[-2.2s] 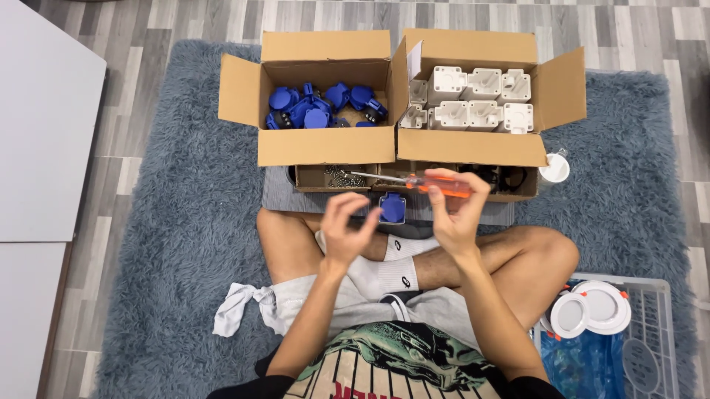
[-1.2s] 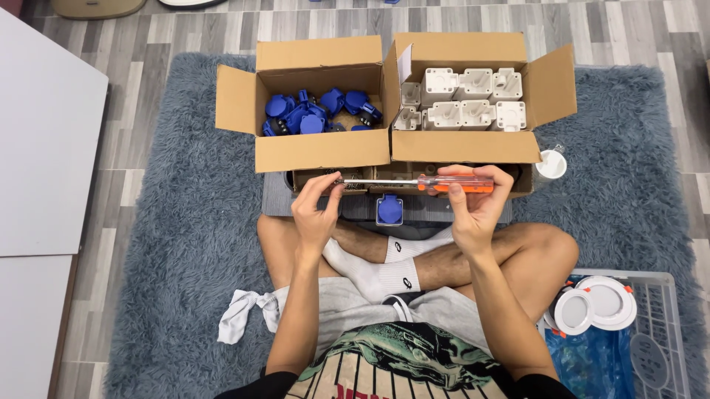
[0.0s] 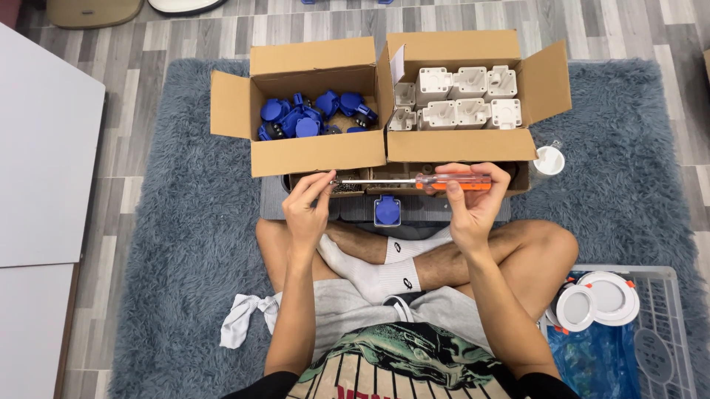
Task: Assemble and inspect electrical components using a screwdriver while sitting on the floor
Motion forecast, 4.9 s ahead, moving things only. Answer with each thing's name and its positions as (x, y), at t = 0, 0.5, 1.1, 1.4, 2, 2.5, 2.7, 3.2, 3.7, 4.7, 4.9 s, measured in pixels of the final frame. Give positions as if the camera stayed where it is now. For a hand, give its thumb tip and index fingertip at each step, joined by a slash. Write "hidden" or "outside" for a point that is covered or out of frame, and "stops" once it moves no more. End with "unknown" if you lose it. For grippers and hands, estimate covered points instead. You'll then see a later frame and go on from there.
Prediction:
orange-handled screwdriver: (425, 182) (431, 185) (435, 189) (439, 193) (443, 204) (429, 211) (399, 219) (344, 204) (339, 186) (361, 208) (358, 203)
blue-capped socket with white base: (387, 212) (387, 212) (387, 212) (387, 212) (387, 212) (387, 212) (387, 212) (385, 206) (383, 198) (383, 204) (382, 205)
left hand: (333, 180)/(337, 172) (338, 190)/(338, 182) (336, 198)/(339, 188) (343, 203)/(347, 195) (355, 220)/(360, 217) (381, 239)/(380, 209) (397, 232)/(395, 207) (354, 208)/(328, 179) (351, 191)/(315, 165) (355, 199)/(366, 181) (371, 205)/(364, 178)
right hand: (448, 181)/(473, 169) (465, 182)/(487, 170) (473, 185)/(494, 172) (475, 190)/(496, 178) (468, 208)/(495, 189) (433, 213)/(462, 175) (392, 223)/(406, 190) (385, 217)/(397, 194) (379, 210)/(387, 194) stops

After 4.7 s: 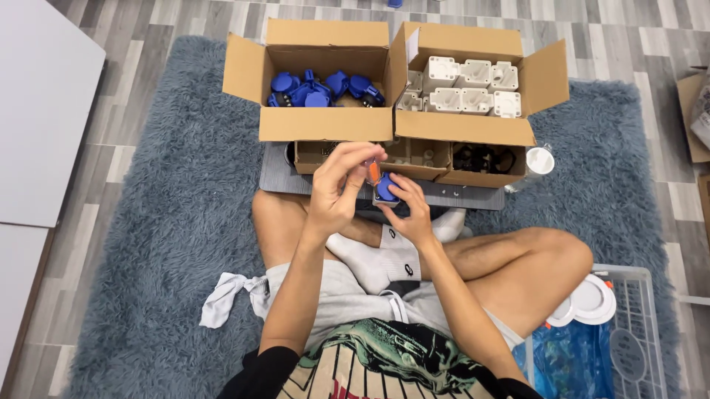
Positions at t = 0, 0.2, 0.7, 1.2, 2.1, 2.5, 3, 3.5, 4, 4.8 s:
left hand: (369, 168)/(382, 150) (383, 176)/(379, 148) (386, 178)/(382, 146) (377, 175)/(384, 147) (378, 175)/(390, 150) (387, 177)/(387, 148) (391, 182)/(386, 152) (384, 181)/(387, 152) (376, 180)/(391, 154) (389, 183)/(393, 159)

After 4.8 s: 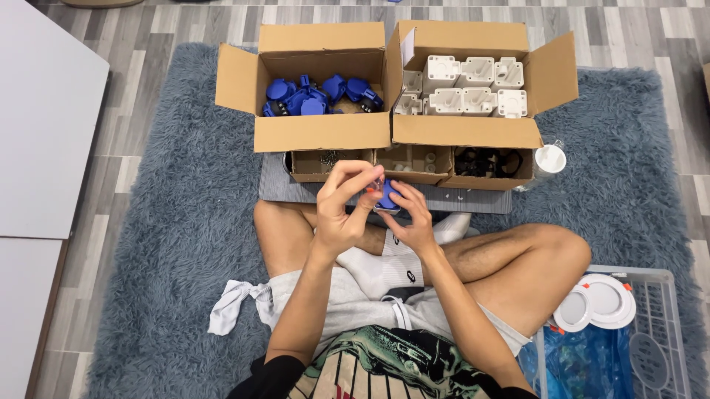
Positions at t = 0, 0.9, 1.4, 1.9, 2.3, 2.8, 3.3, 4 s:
orange-handled screwdriver: (375, 187) (375, 187) (374, 186) (373, 185) (374, 184) (375, 183) (347, 177) (322, 162)
left hand: (382, 191)/(384, 168) (385, 195)/(387, 166) (386, 193)/(384, 162) (384, 191)/(381, 161) (386, 191)/(378, 160) (390, 191)/(379, 154) (358, 181)/(331, 148) (332, 157)/(299, 158)

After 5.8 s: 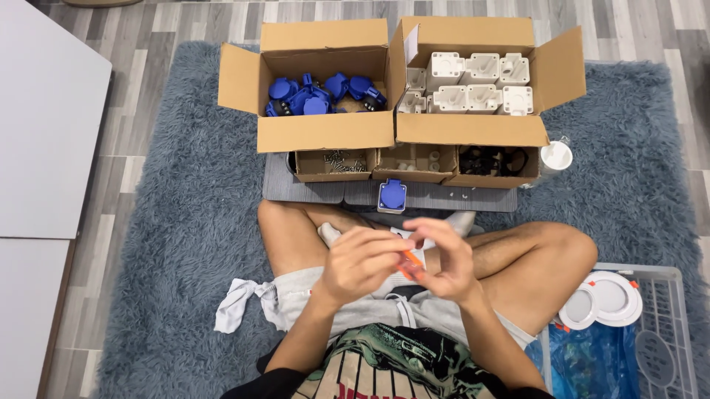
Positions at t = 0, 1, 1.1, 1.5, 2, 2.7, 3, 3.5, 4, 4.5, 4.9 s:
orange-handled screwdriver: (408, 259) (403, 170) (403, 169) (389, 159) (389, 158) (400, 169) (399, 167) (421, 165) (443, 166) (460, 187) (462, 202)
right hand: (402, 270)/(415, 225) (414, 180)/(430, 162) (412, 180)/(429, 162) (389, 166)/(400, 150) (391, 165)/(403, 148) (421, 172)/(433, 164) (416, 173)/(431, 160) (446, 171)/(464, 156) (485, 170)/(504, 155) (502, 191)/(523, 174) (504, 209)/(526, 194)

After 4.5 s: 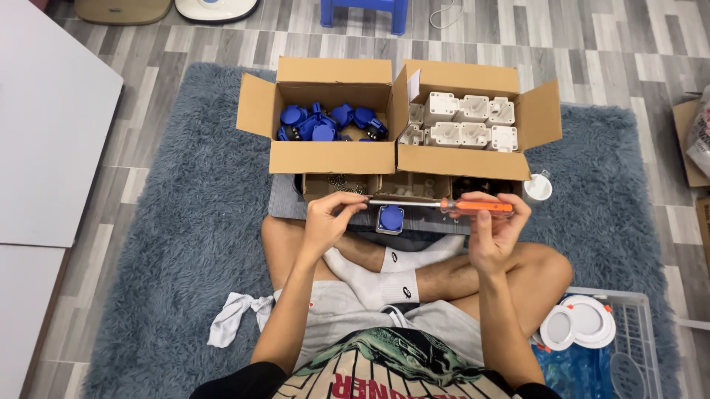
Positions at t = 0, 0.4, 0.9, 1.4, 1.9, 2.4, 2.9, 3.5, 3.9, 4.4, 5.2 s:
orange-handled screwdriver: (449, 205) (451, 219) (459, 224) (463, 228) (463, 220) (450, 203) (435, 203) (426, 204) (421, 204) stops
left hand: (362, 204)/(364, 200) (365, 215)/(370, 211) (372, 221)/(373, 220) (377, 228)/(378, 229) (390, 244)/(392, 223) (400, 231)/(392, 205) stops
right hand: (487, 210)/(504, 196) (488, 226)/(508, 213) (500, 229)/(520, 217) (500, 233)/(520, 218) (475, 223)/(514, 188) (456, 207)/(484, 176) (440, 208)/(457, 174) (413, 203)/(421, 172) (420, 208)/(416, 180) (427, 214)/(410, 186) (428, 214)/(405, 189)

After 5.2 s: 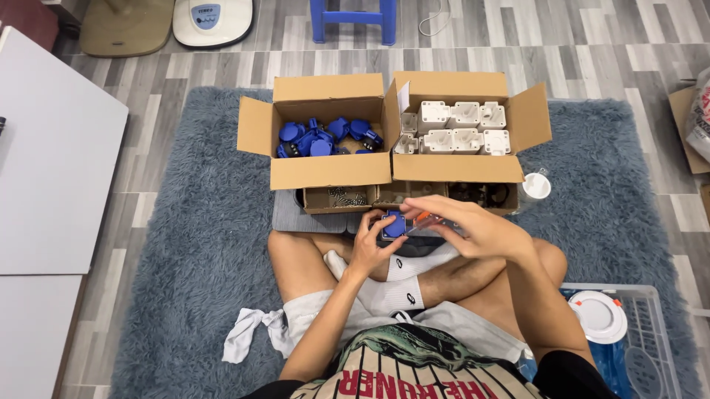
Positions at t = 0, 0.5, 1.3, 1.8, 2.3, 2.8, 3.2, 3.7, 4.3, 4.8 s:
right hand: (432, 224)/(407, 201) (408, 217)/(409, 191) (410, 217)/(409, 189) (419, 223)/(407, 196) (426, 226)/(402, 201) (410, 214)/(408, 191) (425, 223)/(405, 198) (415, 226)/(403, 197) (410, 219)/(410, 191) (419, 226)/(411, 199)

